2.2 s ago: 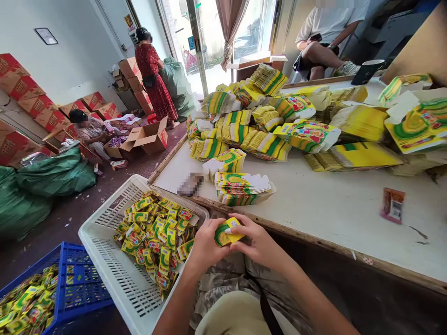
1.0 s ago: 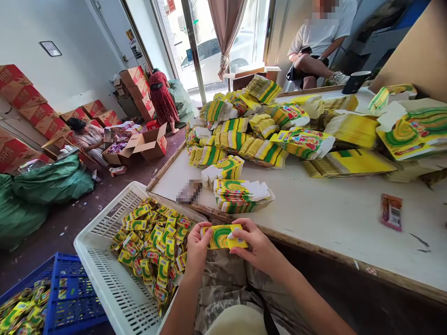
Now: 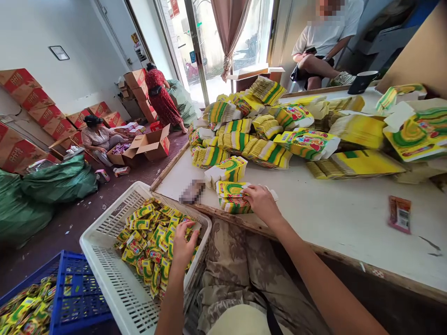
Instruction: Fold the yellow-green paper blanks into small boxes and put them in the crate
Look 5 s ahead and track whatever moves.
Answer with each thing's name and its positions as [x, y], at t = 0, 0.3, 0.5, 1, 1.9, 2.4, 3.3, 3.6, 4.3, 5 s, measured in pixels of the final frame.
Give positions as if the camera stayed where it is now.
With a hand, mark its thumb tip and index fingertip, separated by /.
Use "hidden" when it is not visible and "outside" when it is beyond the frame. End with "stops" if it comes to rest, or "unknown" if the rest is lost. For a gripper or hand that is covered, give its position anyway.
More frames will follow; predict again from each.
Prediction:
yellow-green paper box: [236, 190] [236, 189] [236, 188] [205, 225] [236, 235] [245, 245] [236, 244] [233, 242] [236, 235] hidden
left hand: [197, 230]/[196, 225] [211, 233]/[210, 227] [218, 234]/[218, 229] [193, 215]/[209, 215] [244, 259]/[233, 225] [244, 260]/[241, 233] [236, 261]/[232, 237] [235, 258]/[230, 234] [228, 233]/[219, 228] [183, 231]/[171, 223]
right hand: [247, 195]/[243, 194] [247, 196]/[244, 191] [248, 195]/[246, 189] [219, 249]/[221, 237] [243, 241]/[236, 232] [242, 234]/[231, 224] [246, 249]/[238, 245] [242, 250]/[238, 242] [242, 243]/[247, 227] [247, 197]/[244, 187]

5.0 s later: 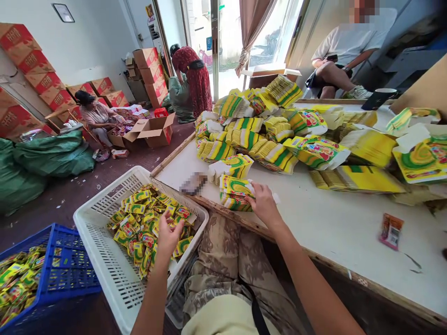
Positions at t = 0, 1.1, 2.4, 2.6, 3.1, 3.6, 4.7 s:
yellow-green paper box: [239, 185] [209, 220] [244, 243] [241, 242] [230, 234] [232, 235] hidden
left hand: [180, 220]/[169, 211] [207, 215]/[212, 215] [241, 258]/[241, 230] [235, 256]/[240, 230] [230, 247]/[226, 227] [230, 249]/[229, 226] [196, 220]/[195, 216]
right hand: [248, 195]/[246, 185] [215, 246]/[219, 228] [242, 232]/[231, 221] [242, 235]/[232, 219] [237, 241]/[230, 226] [237, 243]/[234, 239] [248, 194]/[244, 183]

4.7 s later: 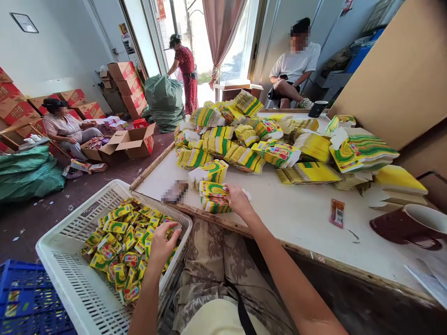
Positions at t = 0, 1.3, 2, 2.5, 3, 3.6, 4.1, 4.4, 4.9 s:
yellow-green paper box: [217, 190] [202, 219] [218, 241] [212, 238] [216, 242] [207, 235] [209, 237] [206, 235] [207, 234]
left hand: [179, 229]/[178, 225] [190, 220]/[192, 216] [221, 256]/[215, 223] [215, 256]/[210, 227] [217, 258]/[216, 230] [200, 227]/[197, 225] [200, 227]/[197, 227] [197, 226]/[194, 225] [195, 225]/[193, 223]
right hand: [226, 196]/[222, 187] [216, 224]/[216, 227] [214, 234]/[203, 225] [212, 245]/[201, 235] [217, 250]/[210, 245] [218, 243]/[212, 239] [219, 246]/[214, 241] [215, 245]/[211, 239] [210, 239]/[212, 225]

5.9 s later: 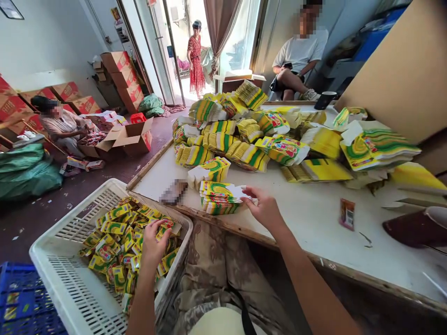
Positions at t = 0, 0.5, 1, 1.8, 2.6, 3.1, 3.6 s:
yellow-green paper box: [149, 248] [146, 261] stops
yellow-green paper box: [221, 191] [216, 195] [215, 198] [218, 198] [206, 213] [210, 219] [203, 224]
left hand: [168, 229]/[165, 223] [184, 230]/[184, 224] [186, 235]/[186, 229] [192, 237]/[191, 230] [201, 224]/[201, 212] [199, 214]/[202, 205] [195, 220]/[210, 213]
right hand: [243, 196]/[240, 190] [221, 212]/[215, 187] [222, 214]/[216, 191] [229, 207]/[225, 204] [226, 222]/[224, 217] [222, 229]/[227, 222] [212, 234]/[220, 223]

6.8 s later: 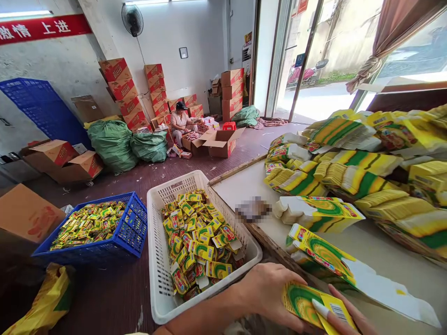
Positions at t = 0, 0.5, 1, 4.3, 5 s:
yellow-green paper box: [316, 308] [318, 315] [329, 327] [313, 300] [333, 314]
left hand: outside/[308, 286] outside/[313, 296] outside/[323, 304] [302, 277]/[284, 259] [328, 295]/[309, 278]

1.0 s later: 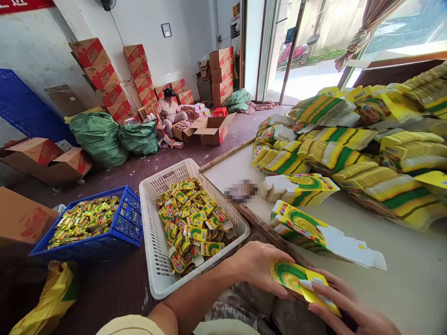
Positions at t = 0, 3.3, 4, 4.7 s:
yellow-green paper box: [302, 283] [290, 264] [306, 272] [241, 237]
left hand: [301, 304]/[298, 266] [280, 245]/[267, 232] [301, 257]/[288, 245] [220, 230]/[216, 218]
right hand: [314, 304]/[306, 285] [300, 280]/[299, 268] [309, 279]/[326, 271] [328, 240]/[333, 229]

